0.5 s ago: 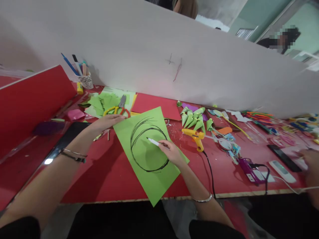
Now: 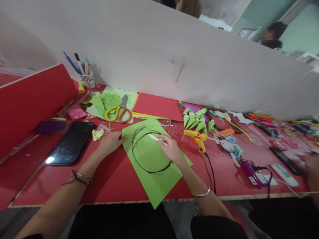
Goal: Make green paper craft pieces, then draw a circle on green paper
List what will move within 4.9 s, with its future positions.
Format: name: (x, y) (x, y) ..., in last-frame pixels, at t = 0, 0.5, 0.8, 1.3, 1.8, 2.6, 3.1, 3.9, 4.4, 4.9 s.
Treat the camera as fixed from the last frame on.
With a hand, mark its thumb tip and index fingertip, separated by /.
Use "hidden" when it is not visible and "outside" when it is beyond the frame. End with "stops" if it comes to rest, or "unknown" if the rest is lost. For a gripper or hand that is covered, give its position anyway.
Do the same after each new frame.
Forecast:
white marker pen: (158, 140) (154, 141) (151, 143) (147, 149) (149, 146) (147, 147) (152, 140) (154, 140) (151, 150) (154, 143)
left hand: (127, 135)/(122, 140) (128, 137)/(123, 138) (128, 137)/(123, 139) (128, 138)/(123, 139) (128, 137)/(123, 138) (127, 138)/(123, 138) (127, 136)/(119, 144) stops
right hand: (158, 141)/(156, 139) (154, 142)/(153, 141) (151, 144)/(149, 144) (147, 150)/(145, 149) (150, 147)/(147, 147) (147, 148)/(145, 148) (153, 140)/(150, 139) (148, 151)/(150, 143) (152, 152)/(146, 149) (154, 148)/(149, 140)

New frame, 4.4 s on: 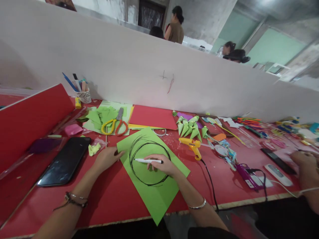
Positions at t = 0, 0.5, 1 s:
white marker pen: (149, 161) (151, 153) (151, 154)
right hand: (150, 163)/(143, 160) (151, 158)/(146, 151) (150, 158)/(146, 152)

